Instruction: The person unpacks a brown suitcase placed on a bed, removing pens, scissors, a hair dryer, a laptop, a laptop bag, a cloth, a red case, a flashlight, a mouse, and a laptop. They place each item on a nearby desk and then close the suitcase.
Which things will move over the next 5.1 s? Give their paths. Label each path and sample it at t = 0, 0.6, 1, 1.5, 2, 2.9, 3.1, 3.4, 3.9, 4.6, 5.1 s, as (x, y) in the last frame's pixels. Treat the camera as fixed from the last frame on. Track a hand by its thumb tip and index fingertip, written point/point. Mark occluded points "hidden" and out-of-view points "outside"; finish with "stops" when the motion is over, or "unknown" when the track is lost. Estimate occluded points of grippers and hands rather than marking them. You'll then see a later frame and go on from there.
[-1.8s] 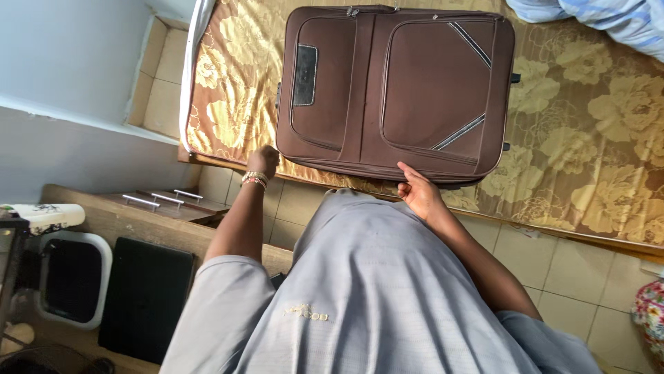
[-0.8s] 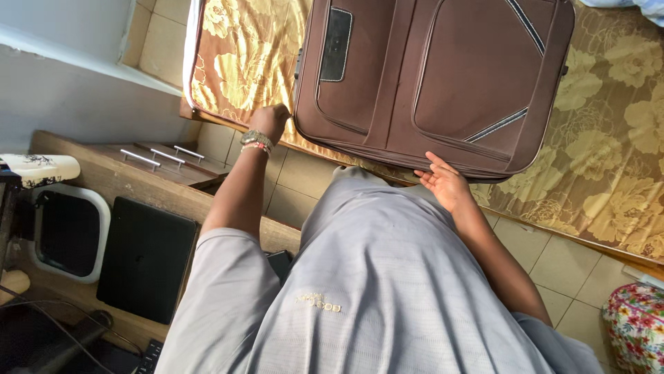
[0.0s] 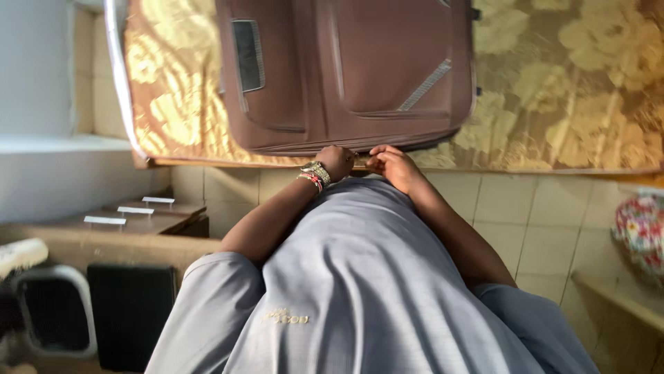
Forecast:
brown suitcase: (348, 57) (376, 39) (409, 22) (406, 4) outside outside outside outside outside outside outside
left hand: (351, 158)/(347, 163) (406, 135)/(401, 135) (474, 107)/(485, 88) (472, 107)/(480, 95) (261, 58)/(259, 54) (244, 28)/(233, 31) outside outside (322, 136)/(318, 134) (390, 248)/(358, 254) (379, 247)/(353, 245)
right hand: (381, 154)/(375, 153) (373, 162)/(370, 168) (435, 154)/(432, 156) (466, 82)/(463, 86) outside outside outside (423, 22)/outside (405, 71)/(405, 40) (406, 83)/(395, 38) (388, 196)/(368, 184)

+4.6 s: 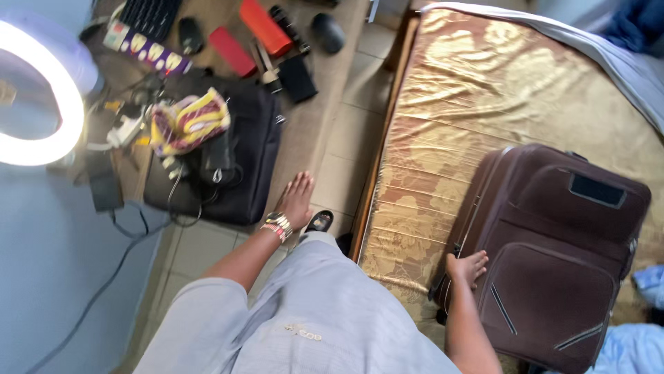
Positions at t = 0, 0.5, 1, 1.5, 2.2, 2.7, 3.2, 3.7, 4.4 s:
black external hard drive with cable: (297, 79) (297, 79) (297, 79) (297, 79) (297, 79) (300, 80) (301, 78) (285, 72) (224, 143)
black flashlight: (289, 29) (289, 29) (289, 29) (289, 29) (289, 29) (289, 29) (289, 29) (308, 39) (293, 51)
left hand: (310, 209)/(311, 178) (311, 199)/(315, 175) (294, 155)/(299, 148) (261, 152)/(278, 147) (290, 121)/(293, 113) (310, 89)/(285, 85) (306, 81)/(305, 90) (285, 82)/(288, 95) (220, 160)/(221, 153)
right hand: (451, 250)/(489, 246) (366, 215)/(376, 200) (238, 194)/(235, 172) (247, 169)/(230, 164) (279, 127)/(259, 121) (315, 79)/(314, 80) (314, 77)/(318, 84) (310, 49)/(295, 45) (301, 47)/(287, 44)

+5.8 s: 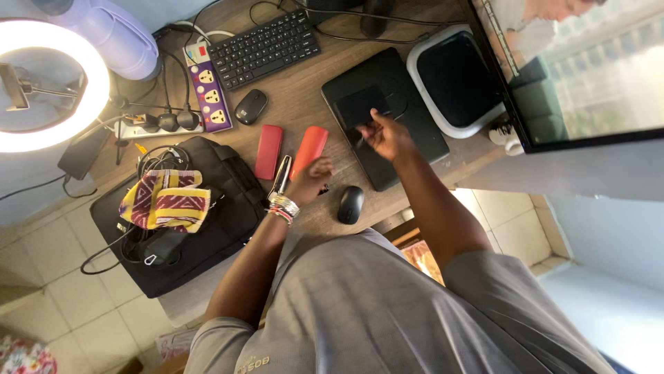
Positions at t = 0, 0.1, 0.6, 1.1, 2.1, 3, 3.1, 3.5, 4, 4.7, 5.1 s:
black external hard drive with cable: (363, 107) (360, 101) (358, 91) (361, 76) stops
left hand: (331, 174)/(330, 162) (339, 175)/(340, 167) (339, 147)/(336, 136) (353, 109)/(339, 87) (353, 130)/(355, 96) (354, 129)/(354, 95) (354, 131)/(353, 96) (354, 119)/(351, 82) (351, 97)/(343, 61) (331, 114)/(318, 79) (317, 171)/(300, 144)
right hand: (374, 113)/(370, 122) (374, 103)/(371, 109) (373, 90)/(374, 102) (401, 83)/(413, 71) (392, 146)/(396, 134) (444, 162)/(446, 134) (439, 151)/(445, 124) (427, 118)/(421, 99) (415, 118)/(425, 96) (432, 150)/(430, 129) (407, 139)/(411, 120)

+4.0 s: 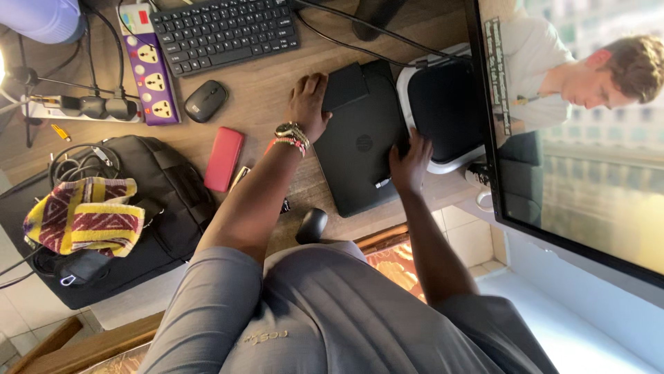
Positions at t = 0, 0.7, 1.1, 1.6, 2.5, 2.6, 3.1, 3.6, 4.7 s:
orange-red rounded case: (270, 150) (270, 150) (276, 164) (298, 166) (433, 127) (432, 117) (446, 100) (440, 80) (441, 108)
dark red rectangular case: (223, 159) (223, 159) (223, 159) (223, 159) (223, 159) (223, 159) (223, 159) (223, 159) (302, 178)
left hand: (329, 114)/(324, 71) (302, 131)/(290, 91) (278, 193)/(261, 163) (300, 193)/(277, 155) (324, 208)/(325, 189) (321, 207)/(322, 189) (308, 206)/(307, 193) (297, 212)/(295, 191) (300, 198)/(281, 159)
right hand: (395, 148)/(410, 127) (406, 185)/(408, 163) (382, 176)/(389, 158) (311, 195)/(307, 184) (415, 137)/(448, 112) (418, 132)/(448, 100) (434, 99)/(467, 95) (422, 88)/(460, 81) (297, 220)/(305, 193)

